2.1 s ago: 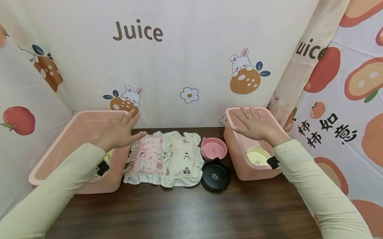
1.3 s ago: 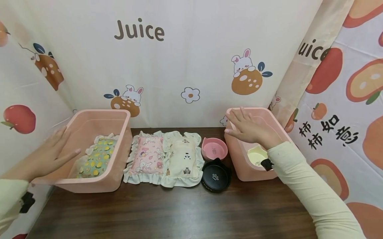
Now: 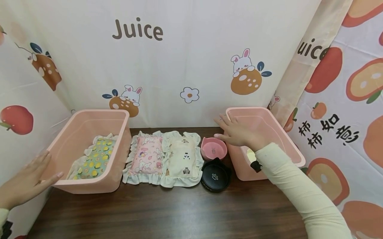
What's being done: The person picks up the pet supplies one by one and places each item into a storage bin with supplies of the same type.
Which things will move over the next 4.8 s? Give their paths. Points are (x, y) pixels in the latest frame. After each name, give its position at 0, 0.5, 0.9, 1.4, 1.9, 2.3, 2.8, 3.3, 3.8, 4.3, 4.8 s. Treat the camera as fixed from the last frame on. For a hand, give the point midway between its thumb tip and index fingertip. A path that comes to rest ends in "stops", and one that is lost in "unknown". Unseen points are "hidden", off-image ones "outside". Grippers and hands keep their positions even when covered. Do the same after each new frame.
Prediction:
pink patterned pillow with white ruffles: (148, 157) (148, 157) (148, 157) (148, 157) (148, 157) (148, 157) (147, 158) (146, 157) (145, 157) (141, 152) (140, 131)
right hand: (215, 128) (188, 136) (158, 147) (145, 159) (142, 164) (141, 164) (143, 164) (144, 162) (140, 159) (139, 148) (134, 132)

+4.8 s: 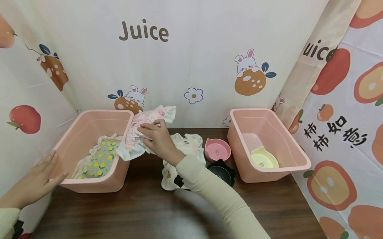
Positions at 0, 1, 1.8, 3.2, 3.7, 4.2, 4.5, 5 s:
pink patterned pillow with white ruffles: (145, 131) (107, 136) (101, 140) (101, 152) stops
right hand: (139, 132) (98, 142) (91, 152) (84, 164) (83, 164) (82, 160) (98, 152) (130, 142)

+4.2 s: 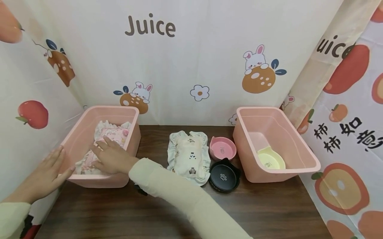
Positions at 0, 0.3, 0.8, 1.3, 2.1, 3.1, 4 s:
right hand: (88, 156) (104, 149) (135, 140) (164, 143) (181, 161) (175, 151) (181, 150)

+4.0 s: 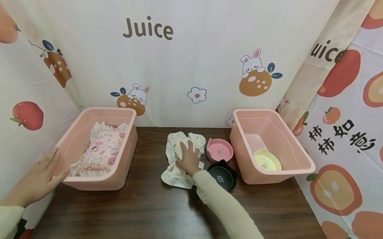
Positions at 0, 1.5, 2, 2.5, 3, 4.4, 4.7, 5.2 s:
cream ruffled pillow with bear prints: (184, 159) (160, 136) (140, 129) (123, 130) (106, 133) (105, 148) (104, 149) (102, 147)
right hand: (178, 151) (153, 128) (133, 119) (117, 118) (104, 117) (95, 149) (95, 159) (100, 151)

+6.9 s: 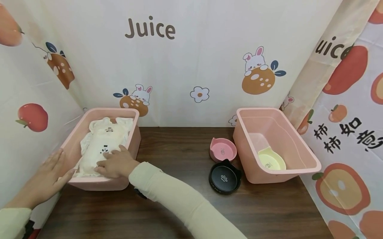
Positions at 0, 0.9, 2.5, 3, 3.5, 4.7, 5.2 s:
left hand: (66, 162) (66, 162) (67, 159) (102, 149) (156, 151) (218, 179) (225, 190)
right hand: (92, 169) (95, 163) (280, 137) (306, 151) stops

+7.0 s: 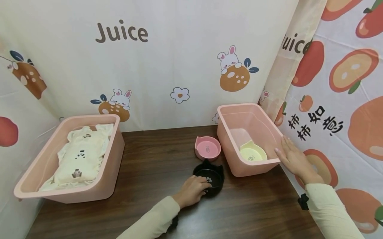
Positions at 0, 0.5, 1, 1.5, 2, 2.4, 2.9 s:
black cat-ear pet bowl: (208, 179) (205, 171) (215, 152) (241, 133) (253, 135) (254, 138) (252, 144)
left hand: (209, 192) (204, 185) (214, 166) (239, 148) (252, 147) (255, 149) (253, 154)

